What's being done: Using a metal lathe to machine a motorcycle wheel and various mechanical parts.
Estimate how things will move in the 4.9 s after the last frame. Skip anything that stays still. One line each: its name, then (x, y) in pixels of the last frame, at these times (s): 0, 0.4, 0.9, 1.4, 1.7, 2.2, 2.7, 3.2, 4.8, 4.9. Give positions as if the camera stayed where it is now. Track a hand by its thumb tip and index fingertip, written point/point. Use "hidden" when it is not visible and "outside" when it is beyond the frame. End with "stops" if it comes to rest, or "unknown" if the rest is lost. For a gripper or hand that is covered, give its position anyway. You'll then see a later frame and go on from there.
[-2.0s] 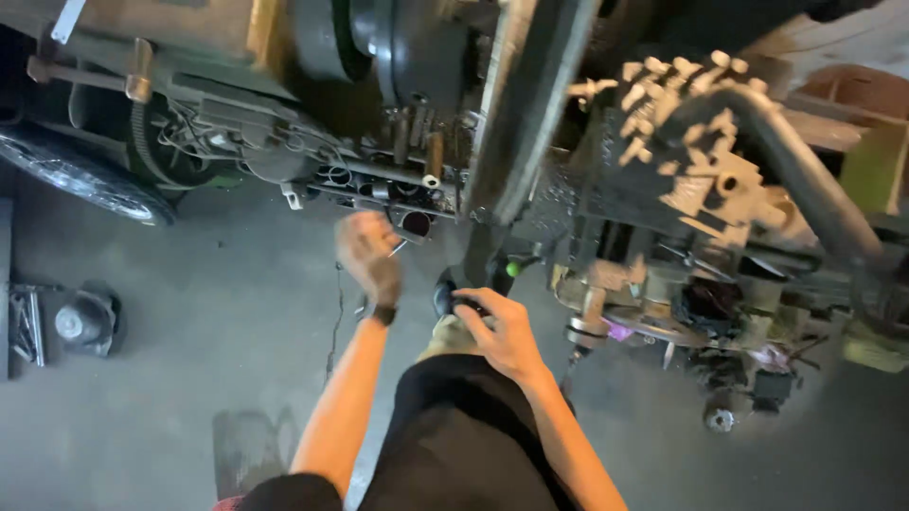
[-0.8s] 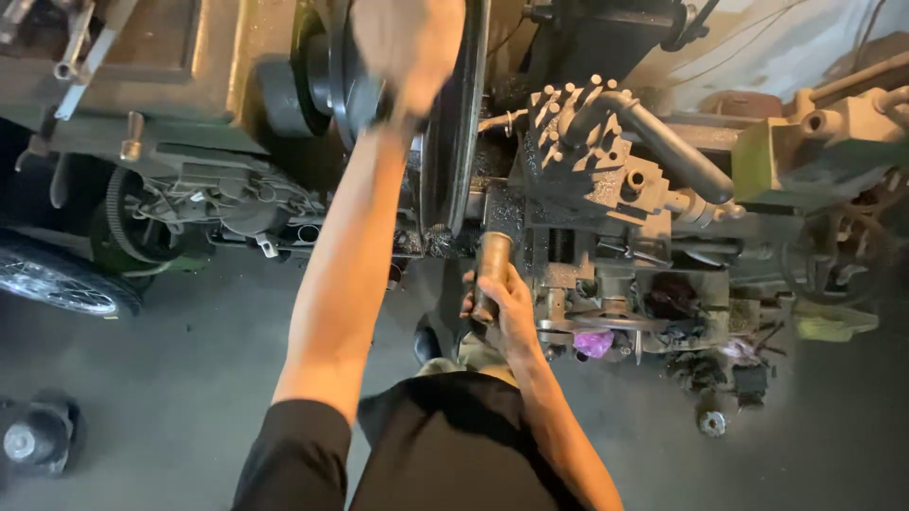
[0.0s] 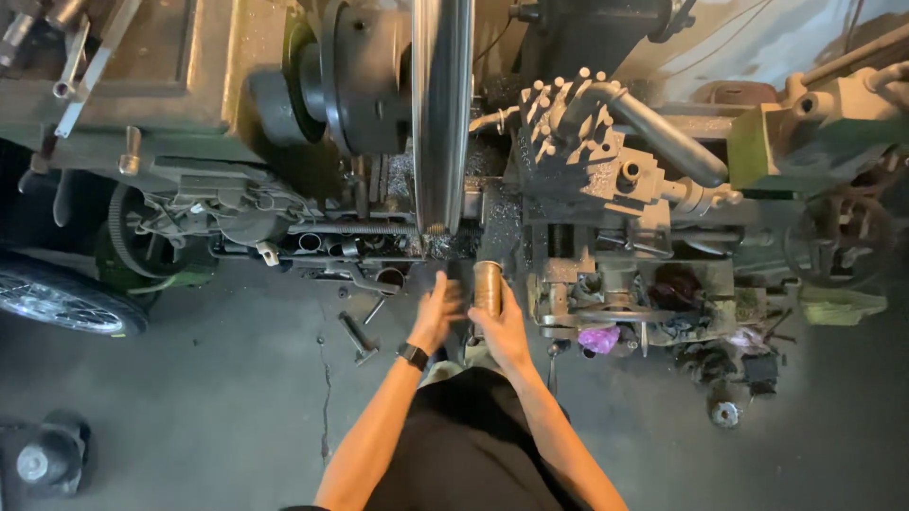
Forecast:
rusty metal tube: (487, 292) (478, 314) (485, 324) (488, 324) (491, 324) (495, 325) (493, 326) (489, 328) (518, 339) (521, 339)
lathe carriage with tool post: (582, 146) (582, 146) (576, 164) (588, 161) (588, 162) (590, 161) (590, 160) (592, 163) (573, 166) (571, 164)
left hand: (443, 275)/(459, 279) (491, 300)/(491, 309) (506, 316)/(500, 319) (508, 313)/(501, 316) (509, 312)/(501, 316) (514, 312)/(506, 317) (513, 313)/(506, 317) (508, 315)/(502, 319) (537, 332)/(527, 333) (542, 334)/(531, 333)
right hand: (475, 309)/(491, 274) (653, 296)/(652, 307) (658, 313)/(648, 325) (629, 314)/(628, 323) (620, 315)/(620, 329) (615, 315)/(614, 327) (625, 313)/(622, 323) (625, 315)/(623, 327) (643, 315)/(636, 323) (649, 317)/(644, 325)

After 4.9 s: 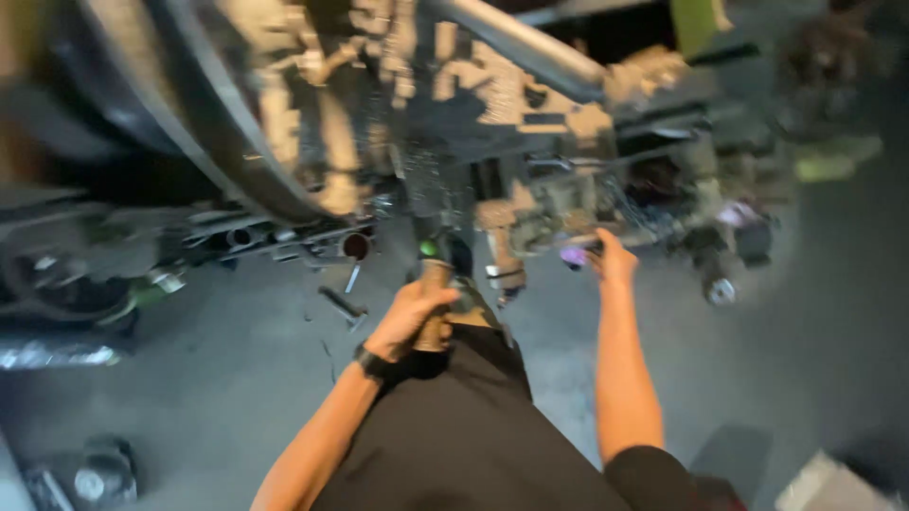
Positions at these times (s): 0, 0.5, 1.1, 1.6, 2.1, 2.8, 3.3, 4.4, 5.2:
rusty metal tube: (433, 304) (299, 293) (245, 310) (306, 285) (304, 294) (317, 280) (309, 238) (331, 196) (308, 227)
motorcycle wheel rim: (249, 99) (249, 99) (283, 95) (308, 63) (270, 85) (183, 54) stops
round lathe chuck: (91, 66) (91, 66) (140, 82) (201, 50) (156, 72) (121, 50) stops
lathe carriage with tool post: (490, 71) (441, 62) stops
left hand: (454, 294)/(447, 292) (452, 259)/(429, 233) outside (315, 236)/(301, 214) outside (371, 249)/(406, 252) (192, 172)/(190, 165) (385, 250)/(393, 261) (368, 231)/(358, 228)
right hand: (600, 231)/(598, 241) (476, 250)/(441, 222) (371, 255)/(377, 211) (391, 266)/(400, 228) (393, 275)/(405, 230) (381, 285)/(391, 239) (386, 272)/(400, 232) (389, 254)/(404, 223) (387, 282)/(391, 258)

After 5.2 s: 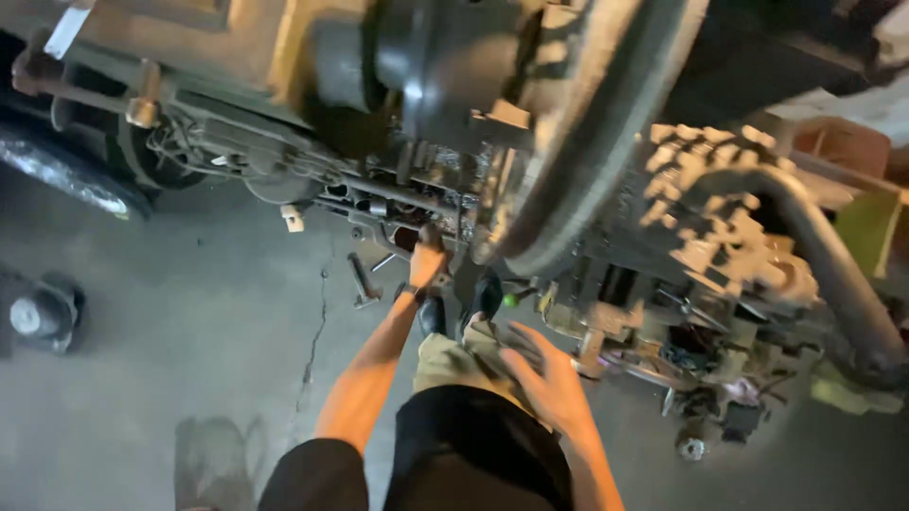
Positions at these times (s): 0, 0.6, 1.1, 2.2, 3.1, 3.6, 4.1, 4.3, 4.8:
rusty metal tube: (429, 241) (435, 177) stops
motorcycle wheel rim: (596, 128) (596, 128) (582, 54) (596, 64) (596, 64) (596, 64) (606, 69) (611, 56) (598, 45)
round lathe chuck: (469, 74) (469, 74) (458, 46) (468, 60) (468, 60) (468, 60) (491, 52) (478, 48) (470, 43)
T-handle chuck key: hidden hidden (385, 298) outside outside outside outside outside outside
left hand: (451, 247)/(441, 238) (479, 222)/(465, 225) (393, 298)/(374, 293) outside outside outside outside outside outside
right hand: (506, 353)/(510, 323) (555, 342)/(553, 318) (542, 71)/outside outside outside outside outside/(692, 5) (592, 195)/(578, 201) (542, 235)/(540, 238)

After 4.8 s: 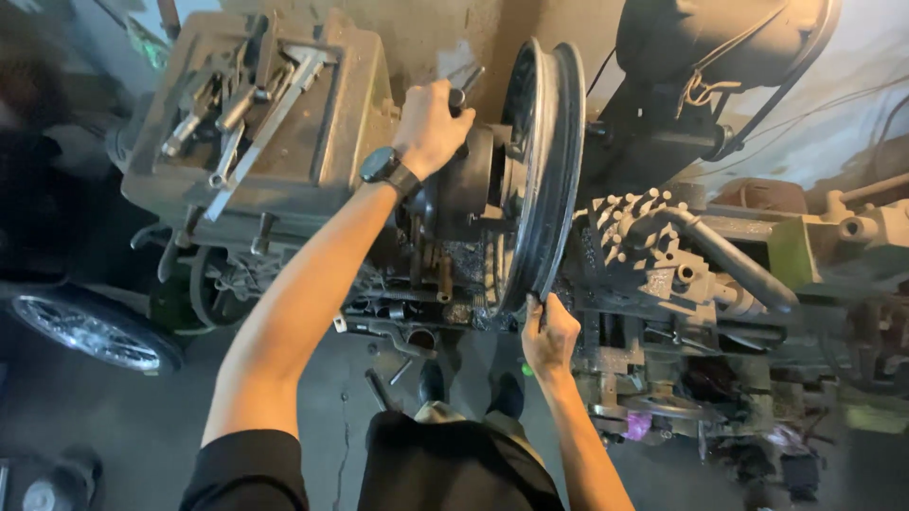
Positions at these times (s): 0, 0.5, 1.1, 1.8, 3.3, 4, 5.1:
motorcycle wheel rim: (537, 177) (532, 185) (532, 185) (526, 186) (493, 261) stops
round lathe chuck: (460, 187) (456, 193) (456, 193) (457, 186) (438, 194) stops
T-handle chuck key: (456, 97) (448, 102) (444, 122) (429, 70) (443, 88) (395, 146) (345, 288)
left hand: (471, 113)/(452, 108) (425, 152)/(408, 93) (378, 128)/(378, 127) (450, 75)/(429, 84) (454, 122)/(422, 90) (367, 214)/(361, 211) (365, 296)/(350, 280)
right hand: (533, 295)/(533, 299) (511, 181)/(535, 129) (445, 128)/(463, 103) (561, 116)/(562, 139) (488, 85)/(489, 84) (406, 154)/(400, 101) (370, 210)/(351, 198)

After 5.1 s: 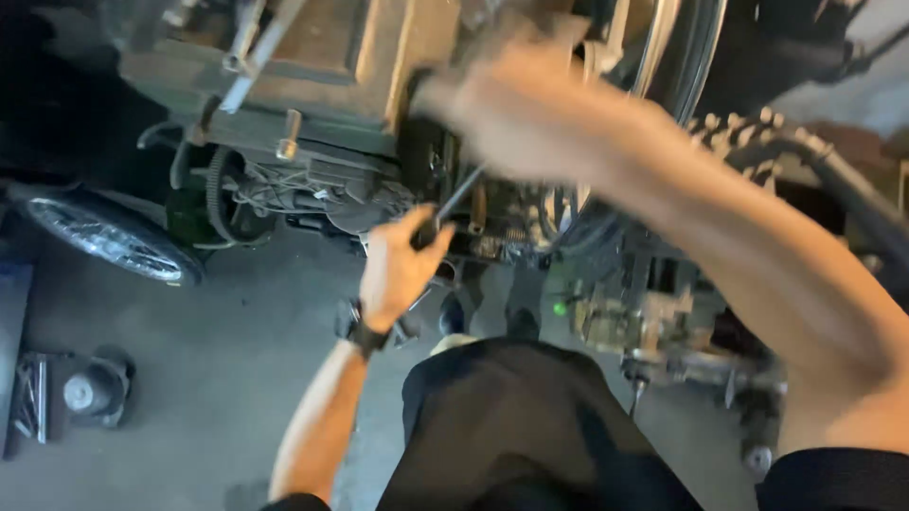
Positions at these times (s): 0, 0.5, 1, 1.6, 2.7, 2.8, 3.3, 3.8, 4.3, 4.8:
T-handle chuck key: (433, 223) (492, 241) hidden hidden hidden hidden hidden hidden hidden hidden
large carriage handwheel: (696, 366) (696, 366) (696, 366) (696, 366) (694, 392) (699, 380) outside stops
cross-slide crank with dial: (642, 370) (642, 370) hidden hidden (757, 394) (720, 393) (652, 368) (673, 388) (651, 381) (637, 383)
lathe carriage with tool post: (739, 156) (739, 156) (739, 156) (739, 156) (646, 206) (692, 200) (706, 198) (719, 219) (699, 214) (683, 206)
left hand: (451, 232)/(433, 213) (498, 239)/(490, 227) (518, 300)/(514, 300) (659, 415)/(628, 380) (713, 429)/(692, 405) (687, 435)/(675, 415) (641, 422)/(630, 417) (654, 407)/(645, 402) (626, 418)/(614, 407) (632, 426)/(621, 418)
right hand: (480, 132)/(457, 115) (702, 68)/(683, 53) unknown

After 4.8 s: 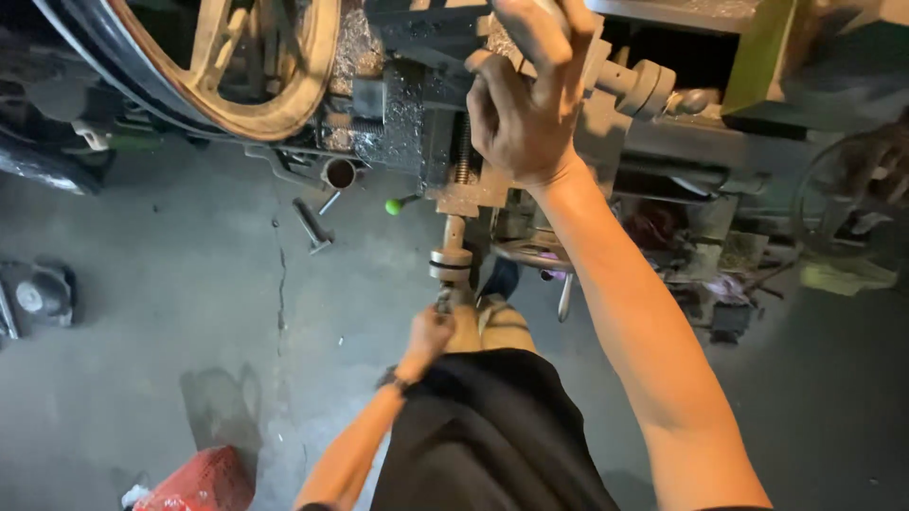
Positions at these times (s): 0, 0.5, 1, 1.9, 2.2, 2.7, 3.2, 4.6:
motorcycle wheel rim: (206, 50) (206, 50) (206, 50) (206, 50) (206, 50) (206, 50) outside (218, 52)
large carriage handwheel: (534, 255) (534, 255) (534, 255) (551, 272) (546, 278) (513, 258) (513, 258) (545, 253)
cross-slide crank with dial: (450, 270) (453, 268) (454, 281) (457, 279) (443, 285) (427, 273) (427, 273) (444, 267)
lathe carriage with tool post: (476, 50) (476, 13) (470, 17) outside outside outside outside (476, 22)
left hand: (462, 314)/(460, 307) (473, 312)/(469, 309) (473, 317)/(477, 315) (469, 318)/(471, 317) (450, 314)/(430, 295) (292, 241)/(285, 229) (153, 122)/(184, 135) (445, 299)/(449, 299)
right hand: (486, 66)/(483, 67) (501, 53)/(503, 57) (600, 222)/(599, 207) (505, 283)/(508, 289) (540, 279)/(547, 271) (510, 270)/(502, 248) outside (588, 267)/(583, 266)

